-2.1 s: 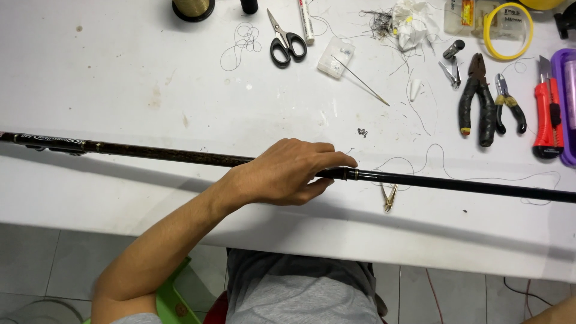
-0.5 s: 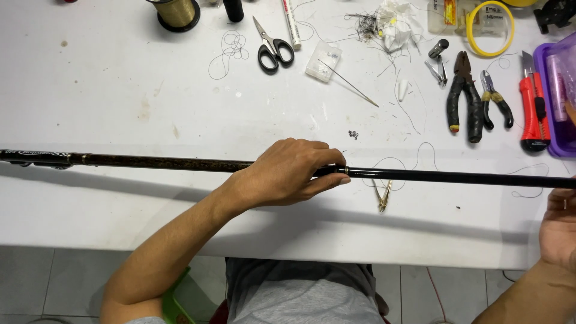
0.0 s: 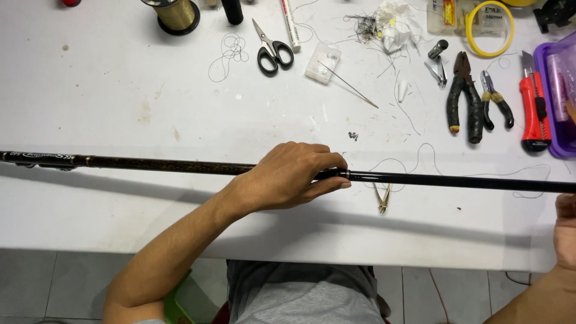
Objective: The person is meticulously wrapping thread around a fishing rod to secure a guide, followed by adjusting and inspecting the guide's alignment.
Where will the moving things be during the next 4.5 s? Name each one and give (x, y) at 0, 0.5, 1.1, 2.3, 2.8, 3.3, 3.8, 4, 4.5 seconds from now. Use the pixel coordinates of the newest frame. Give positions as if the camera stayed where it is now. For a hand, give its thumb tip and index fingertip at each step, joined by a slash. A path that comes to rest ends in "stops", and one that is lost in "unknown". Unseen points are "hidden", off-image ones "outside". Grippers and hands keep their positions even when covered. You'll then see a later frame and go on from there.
left hand: (343, 180)/(342, 173) (344, 182)/(338, 174) (346, 179)/(341, 170) (336, 183)/(346, 175) (336, 185)/(346, 174) (333, 187)/(348, 168) (337, 185)/(348, 165) (334, 189)/(351, 163) (337, 182)/(337, 175)

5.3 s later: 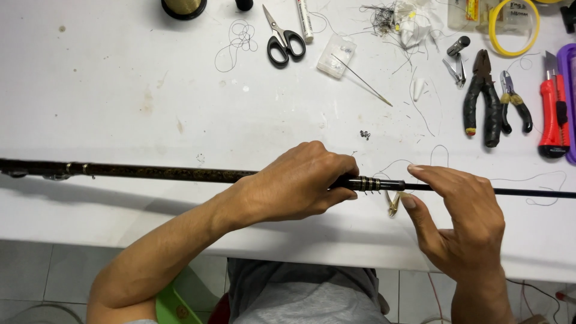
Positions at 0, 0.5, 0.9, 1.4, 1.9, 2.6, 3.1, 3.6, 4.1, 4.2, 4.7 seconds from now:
black telescopic fishing rod: (301, 180) (302, 216) (299, 238) (302, 223) (307, 224) (320, 233) stops
left hand: (351, 196)/(349, 186) (349, 224)/(339, 214) (343, 237)/(333, 225) (342, 217)/(330, 213) (351, 219)/(337, 219) (361, 226)/(359, 188) (363, 229)/(374, 194) stops
right hand: (408, 192)/(414, 174) (407, 195)/(407, 188) (384, 185)/(385, 183) (444, 176)/(455, 180) (367, 199)/(353, 192) (406, 190)/(388, 182) (393, 203)/(384, 184) stops

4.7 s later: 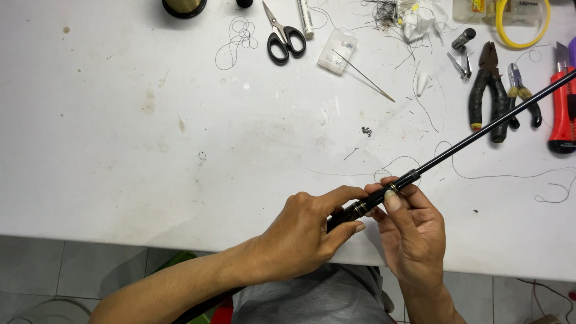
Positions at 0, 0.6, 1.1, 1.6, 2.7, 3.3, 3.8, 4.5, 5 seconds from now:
black telescopic fishing rod: (320, 230) (319, 231) (318, 230) (318, 231) (318, 231) (296, 213) (251, 173) (245, 130) (243, 106)
long thin needle tool: (364, 76) (364, 76) (364, 76) (364, 76) (364, 76) (364, 76) (364, 76) (373, 58) (370, 58)
left hand: (361, 224)/(373, 189) (360, 224)/(374, 190) (355, 223)/(370, 187) (353, 223)/(370, 185) (356, 225)/(372, 193) (332, 211)/(339, 184) (285, 169)/(292, 143) (279, 123)/(290, 105) (278, 98)/(287, 85)
right hand: (390, 197)/(384, 183) (390, 198)/(383, 184) (388, 195)/(382, 182) (388, 195)/(381, 182) (388, 199)/(383, 186) (435, 185)/(402, 163) (371, 84)/(381, 68) (377, 67)/(380, 66) (375, 60)/(379, 63)

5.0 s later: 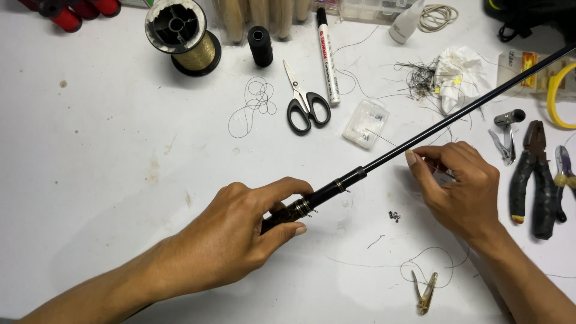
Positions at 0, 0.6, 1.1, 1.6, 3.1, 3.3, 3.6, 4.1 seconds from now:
black telescopic fishing rod: (261, 229) (268, 232) (277, 235) (282, 239) (286, 247) (282, 242) (279, 252) (282, 265)
long thin needle tool: (405, 151) (405, 156) (450, 246) (431, 242) (473, 258) (498, 281) (421, 177) (397, 156)
left hand: (303, 224)/(313, 199) (309, 226)/(320, 196) (316, 237)/(329, 203) (318, 239)/(332, 213) (317, 242)/(325, 231) (311, 241)/(327, 222) (312, 253)/(327, 229) (317, 267)/(329, 247)
right hand: (411, 155)/(415, 156) (411, 161)/(417, 160) (461, 257)/(462, 250) (439, 250)/(446, 247) (491, 271)/(491, 261) (499, 278)/(499, 273) (420, 190)/(428, 182) (399, 165)/(410, 159)

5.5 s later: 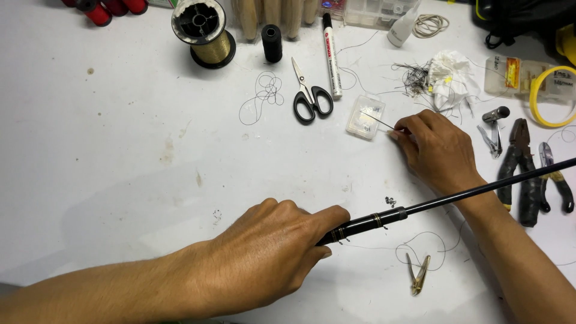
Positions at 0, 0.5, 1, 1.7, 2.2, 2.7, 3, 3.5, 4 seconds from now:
black telescopic fishing rod: (290, 248) (288, 246) (283, 253) (278, 240) (292, 220) (302, 211) (299, 208) (296, 200) (292, 187)
left hand: (322, 250)/(324, 238) (321, 249)/(326, 239) (325, 261)/(321, 235) (311, 246)/(289, 246) (326, 226)/(307, 228) (325, 211)/(319, 211) (320, 209)/(326, 203) (331, 207)/(344, 189) (328, 197)/(348, 175)
right hand: (393, 131)/(403, 129) (506, 221)/(450, 171) (507, 191)/(486, 195) (505, 212)/(488, 216) (520, 223)/(506, 223) (521, 225)/(506, 220) (512, 226)/(501, 217) (504, 213)/(486, 202) outside/(555, 232)

